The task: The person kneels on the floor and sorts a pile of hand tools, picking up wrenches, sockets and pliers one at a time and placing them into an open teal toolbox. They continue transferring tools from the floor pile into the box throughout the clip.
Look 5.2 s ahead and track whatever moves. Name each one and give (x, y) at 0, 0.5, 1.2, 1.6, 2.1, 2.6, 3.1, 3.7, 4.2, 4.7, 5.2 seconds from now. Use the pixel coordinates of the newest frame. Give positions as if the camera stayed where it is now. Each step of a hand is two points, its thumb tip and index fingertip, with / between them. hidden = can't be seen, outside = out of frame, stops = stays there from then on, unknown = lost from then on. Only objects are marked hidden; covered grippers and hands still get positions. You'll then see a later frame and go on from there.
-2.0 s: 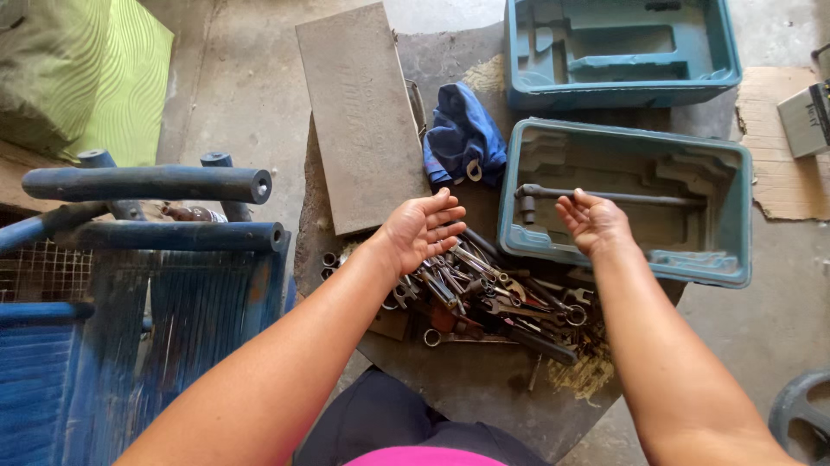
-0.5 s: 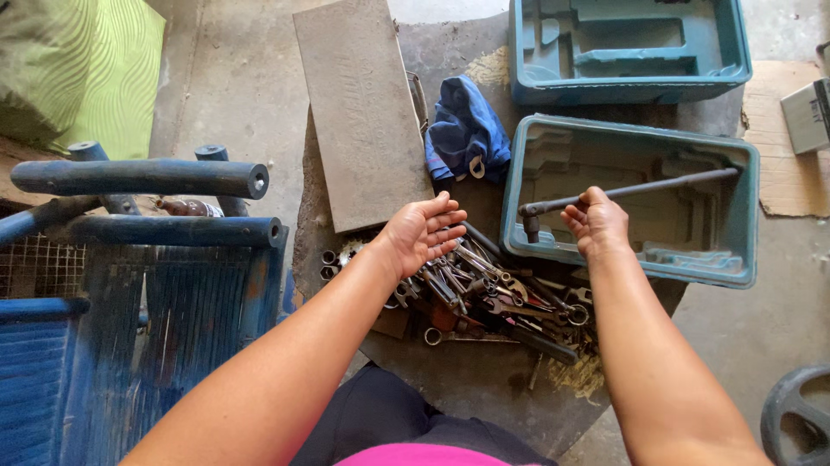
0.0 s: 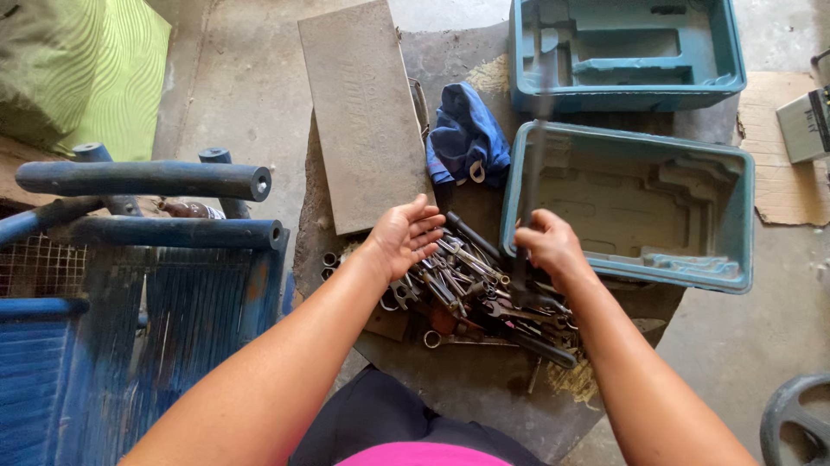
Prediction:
long black socket wrench bar: (533, 181) (420, 194) (404, 195) (395, 205) stops
silver offset ring wrench: hidden hidden hidden hidden hidden hidden (513, 281) (588, 244) (564, 231) (562, 234) (570, 259)
silver combination wrench: hidden hidden hidden hidden hidden hidden (504, 263) (623, 243) (590, 234) (550, 230) (553, 241)
left hand: (422, 196)/(437, 212) (391, 196)/(417, 212) (349, 185)/(386, 198) (373, 203)/(406, 219) (403, 223)/(436, 238) (397, 224)/(432, 240) (391, 218)/(425, 233) (400, 208)/(433, 223) (405, 204)/(437, 220) (405, 201)/(438, 217) (382, 202)/(418, 214)
right hand: (519, 239)/(519, 233) (455, 214)/(456, 202) (459, 195)/(453, 178) (481, 267)/(482, 263) (506, 284)/(506, 276) (478, 267)/(482, 260) (506, 268)/(514, 271) (632, 248)/(634, 238) (605, 241)/(599, 233) (556, 239)/(554, 226) (548, 223)/(544, 219)

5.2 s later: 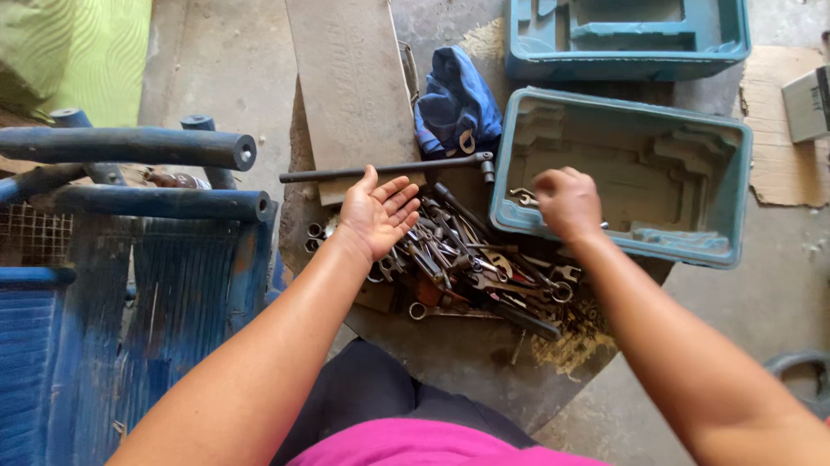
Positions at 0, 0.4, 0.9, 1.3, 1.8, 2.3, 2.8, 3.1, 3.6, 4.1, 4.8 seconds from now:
bunch of wrenches: hidden hidden hidden hidden hidden hidden (381, 223) (368, 219) (359, 216) (357, 217) (382, 216)
small steel wrench: hidden hidden hidden hidden hidden hidden hidden hidden (395, 211) (377, 175) hidden
left hand: (370, 166)/(407, 180) (371, 170)/(409, 184) (368, 176)/(407, 190) (374, 175)/(412, 190) (372, 180)/(409, 193) (359, 181)/(391, 194) (368, 189)/(384, 193) (351, 181)/(366, 189) (342, 176)/(357, 186) (354, 179)/(360, 187) (369, 182)/(380, 186)
right hand: (541, 191)/(537, 187) (449, 250)/(456, 231) (459, 246)/(468, 241) (452, 249)/(458, 239) (465, 243)/(470, 237) (466, 240)/(466, 239) (414, 242)/(417, 241) (453, 207)/(453, 203) (395, 219)/(399, 201) (380, 191)/(387, 183) (545, 181)/(544, 177)

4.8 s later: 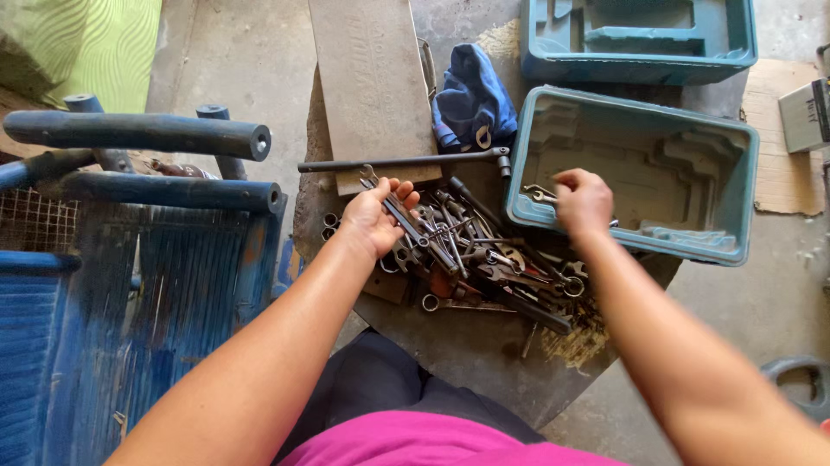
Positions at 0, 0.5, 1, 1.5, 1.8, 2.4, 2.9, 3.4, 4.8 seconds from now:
silver combination wrench: (546, 193) (558, 199) (553, 176) (395, 229) (378, 235) (388, 224) hidden hidden hidden
bunch of wrenches: (396, 214) (394, 223) (404, 225) (388, 231) (376, 232) (390, 220) (403, 233) (382, 226) (445, 235)
slim chrome wrench: hidden hidden hidden hidden (435, 216) (446, 183) (411, 212) hidden hidden
left hand: (384, 178)/(395, 183) (396, 181)/(408, 191) (408, 188)/(416, 194) (375, 188)/(388, 197) (373, 194)/(384, 202) (387, 189)/(401, 189) (402, 192)/(414, 202) (375, 191)/(383, 201) (429, 197)/(440, 202)
right hand: (558, 185)/(557, 180) (558, 216)/(568, 208) (550, 182)/(555, 180) (431, 207)/(432, 205) (432, 209)/(438, 205) (454, 152)/(454, 152) (411, 174)/(412, 177) (425, 215)/(433, 208) (486, 255)/(492, 255)

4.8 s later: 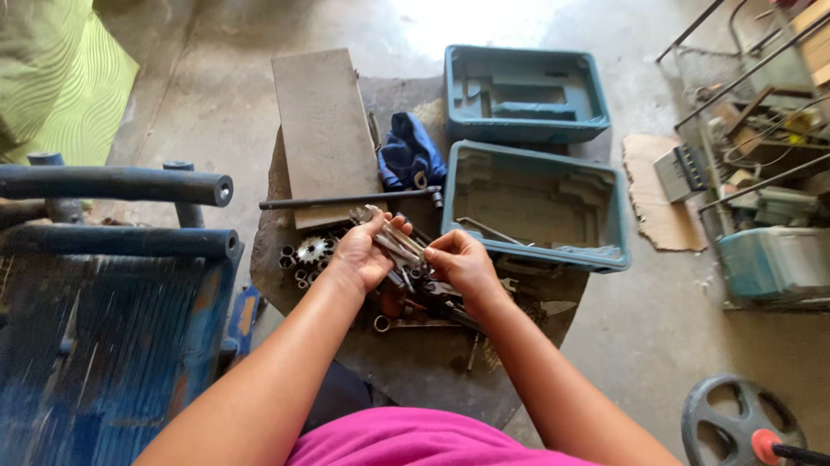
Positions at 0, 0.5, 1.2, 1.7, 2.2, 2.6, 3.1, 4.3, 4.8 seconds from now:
bunch of wrenches: (392, 239) (429, 224) (394, 211) (334, 225) (329, 228) (334, 234) (342, 244) (358, 244) (359, 243)
steel wrench: hidden hidden hidden hidden hidden (384, 260) (399, 255) (365, 251) hidden
left hand: (378, 212)/(387, 216) (402, 177)/(422, 193) (401, 168)/(403, 189) (348, 187)/(337, 205) (330, 194)/(342, 206) (335, 198)/(341, 207) (344, 211)/(349, 217) (370, 202)/(364, 216) (367, 211)/(366, 217)
right hand: (425, 249)/(430, 251) (461, 235)/(457, 238) (435, 205)/(406, 204) (473, 283)/(471, 279) (433, 261)/(434, 258) (386, 267)/(391, 261) (416, 271)/(421, 270) (383, 263)/(379, 270) (436, 300)/(448, 290)

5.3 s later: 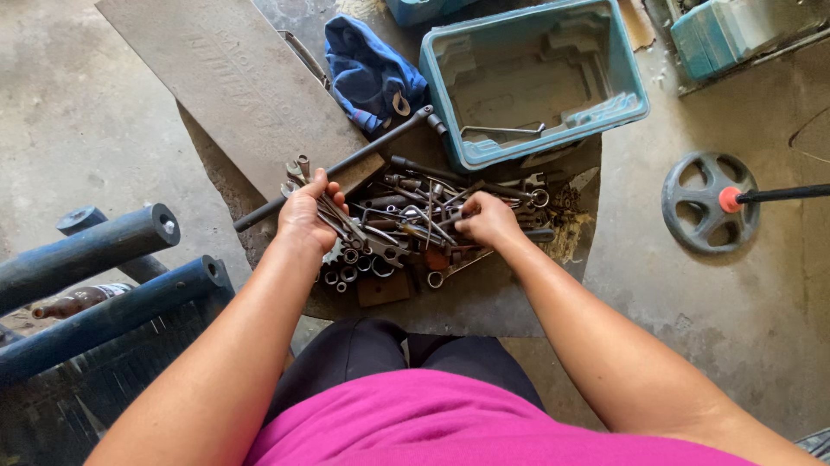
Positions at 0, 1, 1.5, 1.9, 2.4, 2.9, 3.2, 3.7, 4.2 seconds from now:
bunch of wrenches: (331, 211) (338, 218) (346, 218) (347, 218) (351, 217) (355, 214) (360, 213) (374, 206) (372, 212)
dark steel wrench: hidden hidden hidden hidden hidden (461, 189) (498, 163) (387, 200) hidden
left hand: (320, 169)/(324, 178) (318, 179)/(322, 185) (329, 178)/(333, 186) (329, 180)/(333, 187) (336, 179)/(340, 186) (340, 179)/(344, 186) (347, 175)/(352, 184) (363, 160)/(370, 172) (354, 164)/(358, 181)
right hand: (457, 226)/(464, 212) (457, 211)/(457, 197) (472, 224)/(473, 204) (469, 220)/(473, 214) (460, 221)/(474, 217) (475, 176)/(475, 180) (533, 143)/(531, 147) (427, 209)/(425, 210) (493, 214)/(490, 213)

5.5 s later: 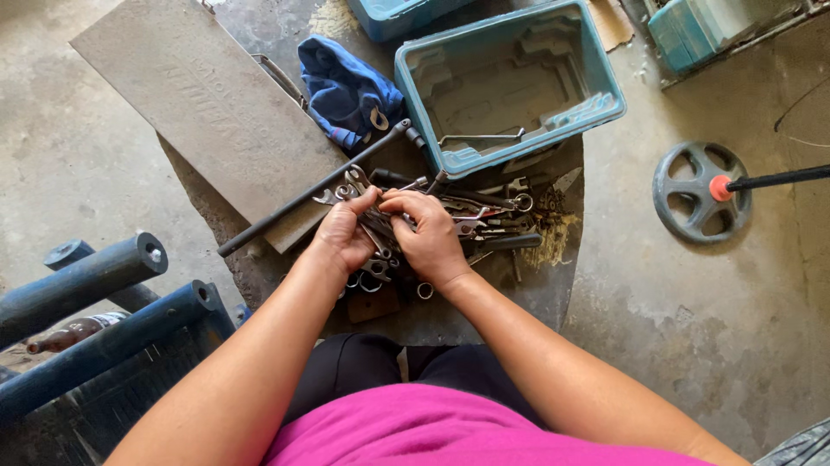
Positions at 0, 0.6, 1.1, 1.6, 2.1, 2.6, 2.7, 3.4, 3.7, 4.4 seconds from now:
bunch of wrenches: (370, 223) (357, 226) (345, 226) (339, 226) (337, 232) (337, 231) (337, 231) (336, 234) (341, 226) (367, 228)
large chrome wrench: hidden hidden (447, 216) (447, 216) (444, 217) (434, 193) (433, 193) (461, 205) (446, 199) (361, 194)
left hand: (371, 186)/(379, 190) (349, 192)/(353, 196) (328, 192)/(338, 196) (324, 194)/(329, 199) (319, 199)/(325, 205) (322, 206)/(329, 206) (322, 205)/(328, 205) (326, 201)/(330, 206) (339, 205)/(343, 200) (363, 185)/(371, 195)
right hand: (392, 216)/(384, 206) (461, 223)/(456, 221) (482, 206)/(480, 211) (452, 216)/(452, 204) (461, 218)/(460, 215) (453, 198)/(455, 196) (450, 200)/(454, 197) (489, 208)/(490, 205) (479, 212)/(476, 206) (389, 218)/(387, 217)

